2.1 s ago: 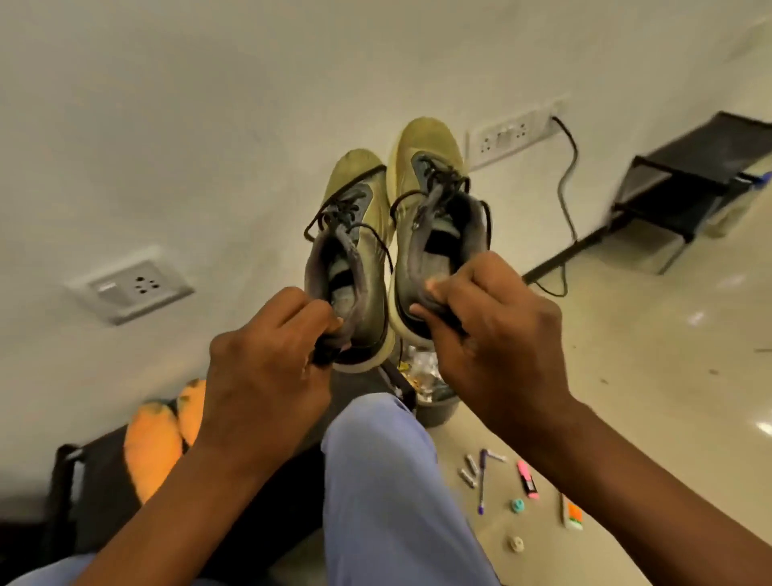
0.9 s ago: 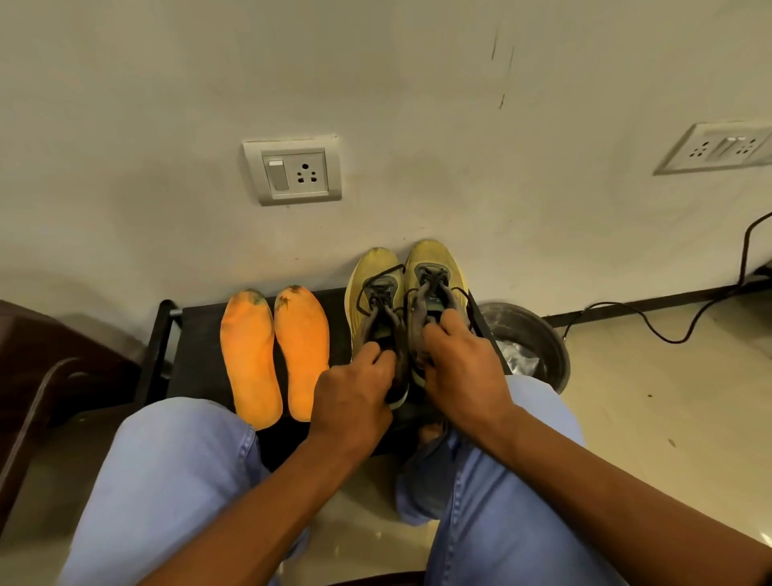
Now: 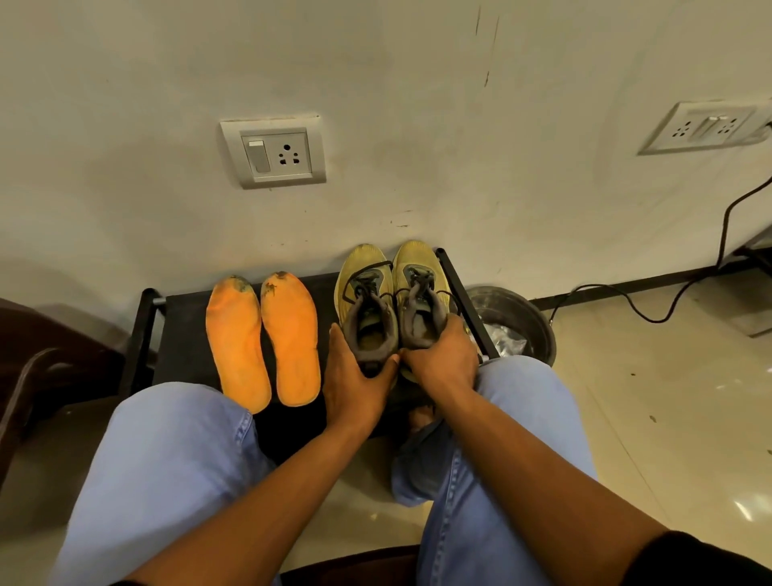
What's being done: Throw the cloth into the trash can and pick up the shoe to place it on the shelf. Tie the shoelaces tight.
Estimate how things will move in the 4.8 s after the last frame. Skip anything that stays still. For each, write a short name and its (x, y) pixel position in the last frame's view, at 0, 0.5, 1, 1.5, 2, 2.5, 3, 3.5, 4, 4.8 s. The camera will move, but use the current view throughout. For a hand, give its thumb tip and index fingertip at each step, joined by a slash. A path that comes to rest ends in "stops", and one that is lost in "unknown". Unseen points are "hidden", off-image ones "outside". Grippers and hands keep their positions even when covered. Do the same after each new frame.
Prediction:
olive and grey sneaker: (367, 308) (357, 318) (336, 327) (336, 327) (336, 327) (336, 327) (336, 327) (356, 332) (353, 317) (321, 296)
orange insole: (236, 344) (236, 344) (236, 344) (236, 338) (233, 340) (210, 346) (200, 347) (208, 346) stops
orange insole: (291, 338) (291, 338) (295, 339) (291, 331) (291, 331) (276, 332) (268, 334) (268, 327) stops
left hand: (398, 353)/(332, 322) (392, 355)/(331, 331) (290, 319)/(286, 290) (269, 359)/(233, 323) (261, 359)/(224, 335) (247, 363)/(214, 341) (253, 325)/(233, 322) (363, 316)/(343, 299) (348, 316)/(338, 294) (320, 279)/(311, 302)
right hand: (400, 351)/(434, 325) (411, 355)/(429, 326) (340, 332)/(337, 289) (291, 409)/(292, 377) (277, 408)/(275, 369) (266, 406)/(266, 378) (263, 392)/(268, 371) (376, 311)/(385, 304) (367, 305)/(375, 302) (336, 283)/(359, 294)

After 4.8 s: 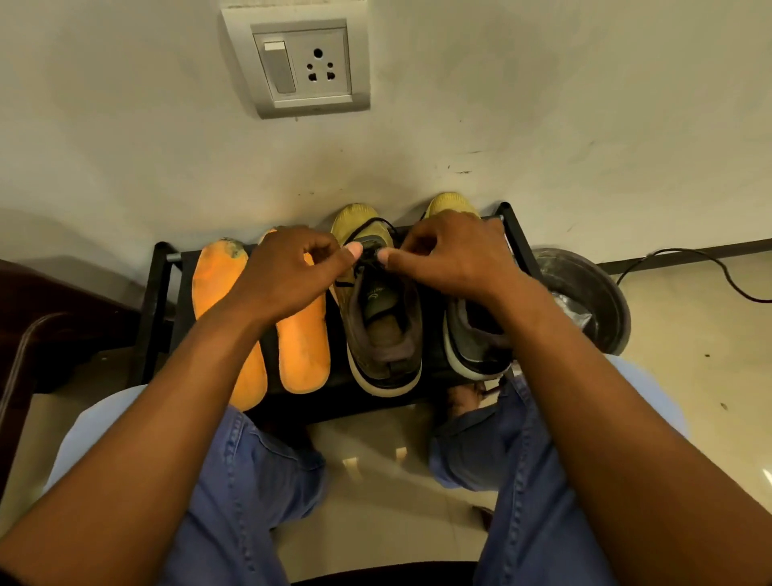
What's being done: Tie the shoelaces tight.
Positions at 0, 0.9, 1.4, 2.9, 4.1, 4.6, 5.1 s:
olive and grey sneaker: (376, 302) (364, 271) (362, 276) (369, 272) (369, 274) (367, 266) (364, 259)
left hand: (361, 244)/(348, 272) (349, 275)/(354, 266) (345, 268)/(349, 262) (353, 296)/(352, 284) (341, 265)/(338, 264) (336, 233)/(349, 222) (331, 204)/(344, 178)
right hand: (381, 252)/(409, 264) (386, 264)/(382, 262) (389, 250)/(384, 255) (402, 270)/(394, 268) (392, 243)/(391, 251) (374, 228)/(372, 235) (357, 215)/(346, 215)

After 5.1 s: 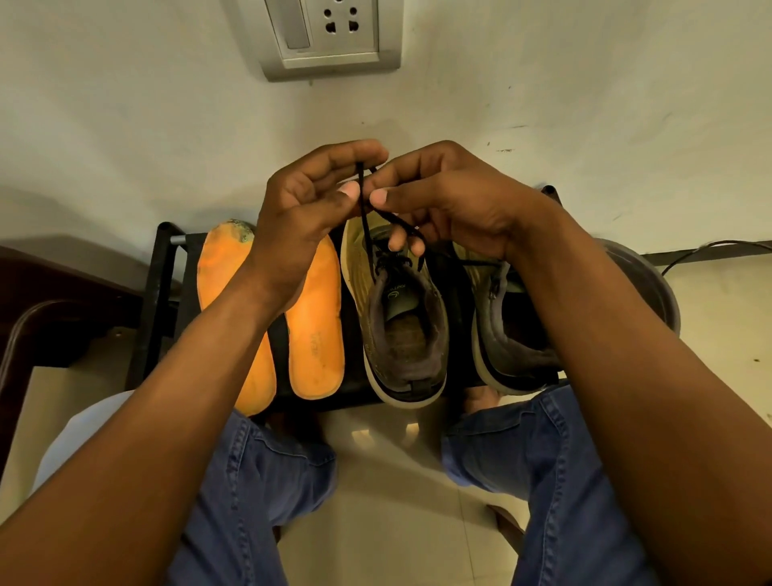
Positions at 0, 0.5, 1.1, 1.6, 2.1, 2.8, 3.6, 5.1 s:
left hand: (350, 189)/(366, 157) (394, 223)/(368, 164) (396, 233)/(380, 222) (367, 222)/(369, 232) (368, 226)/(373, 237) (364, 237)/(372, 246) (358, 237)/(373, 232) (367, 264)/(366, 277)
right hand: (380, 203)/(367, 202) (382, 198)/(391, 179) (397, 220)/(385, 207) (396, 217)/(380, 203) (385, 235)/(387, 223) (439, 212)/(427, 179) (423, 245)/(406, 232) (429, 257)/(423, 257)

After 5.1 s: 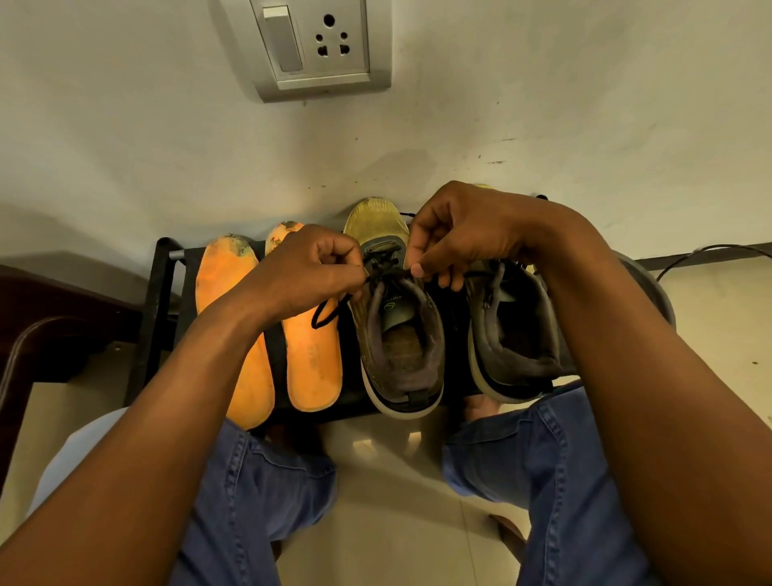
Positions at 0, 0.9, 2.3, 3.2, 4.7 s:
left hand: (362, 278)/(361, 290) (373, 270)/(374, 271) (362, 215)/(365, 237) (368, 247)/(371, 237) (377, 247)/(365, 215)
right hand: (423, 269)/(417, 269) (412, 268)/(416, 269) (392, 235)/(423, 250) (399, 234)/(380, 231) (394, 247)/(380, 213)

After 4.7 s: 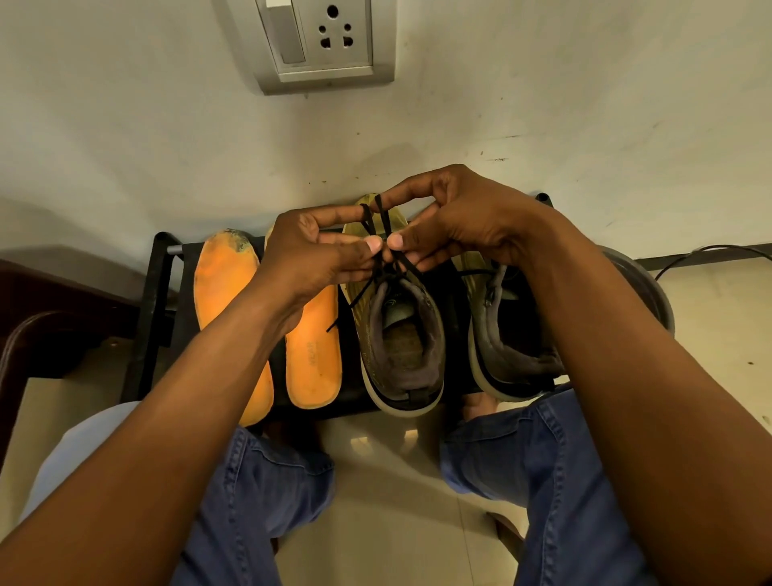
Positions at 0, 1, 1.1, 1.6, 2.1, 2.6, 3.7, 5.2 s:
left hand: (378, 243)/(366, 210) (388, 259)/(392, 177) (389, 258)/(386, 172) (378, 235)/(373, 209) (388, 250)/(377, 250) (389, 261)/(383, 241) (391, 260)/(390, 262) (342, 279)/(348, 288)
right hand: (395, 244)/(381, 209) (381, 259)/(393, 254) (384, 256)/(393, 252) (391, 252)/(390, 236) (393, 250)/(393, 243) (397, 244)/(392, 233) (396, 252)/(399, 241) (417, 267)/(418, 259)

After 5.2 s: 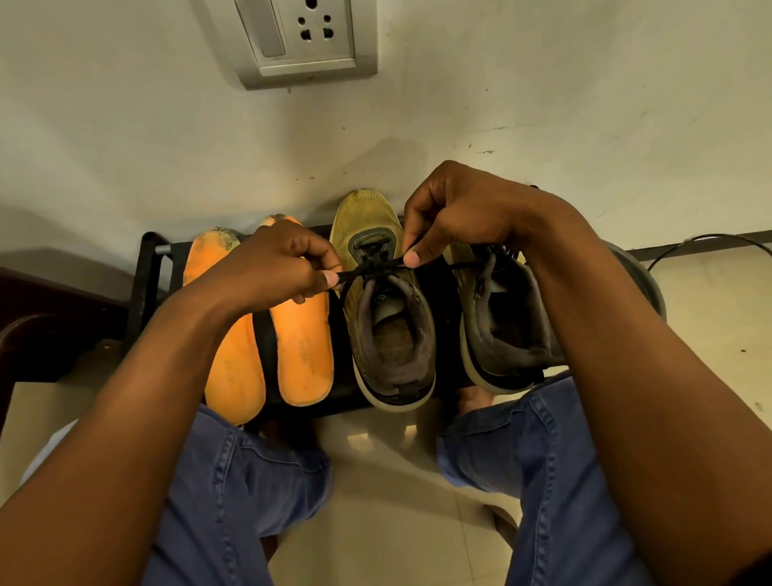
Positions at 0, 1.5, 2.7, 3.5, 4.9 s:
olive and grey sneaker: (382, 300) (389, 310) (387, 322) stops
left hand: (332, 275)/(337, 284) (407, 211)/(419, 212) (475, 250)/(486, 240) (486, 246)/(493, 246) (476, 251)/(492, 238)
right hand: (406, 261)/(406, 253) (452, 202)/(437, 193) (515, 252)/(506, 249) (520, 255)/(520, 249) (516, 253)/(494, 237)

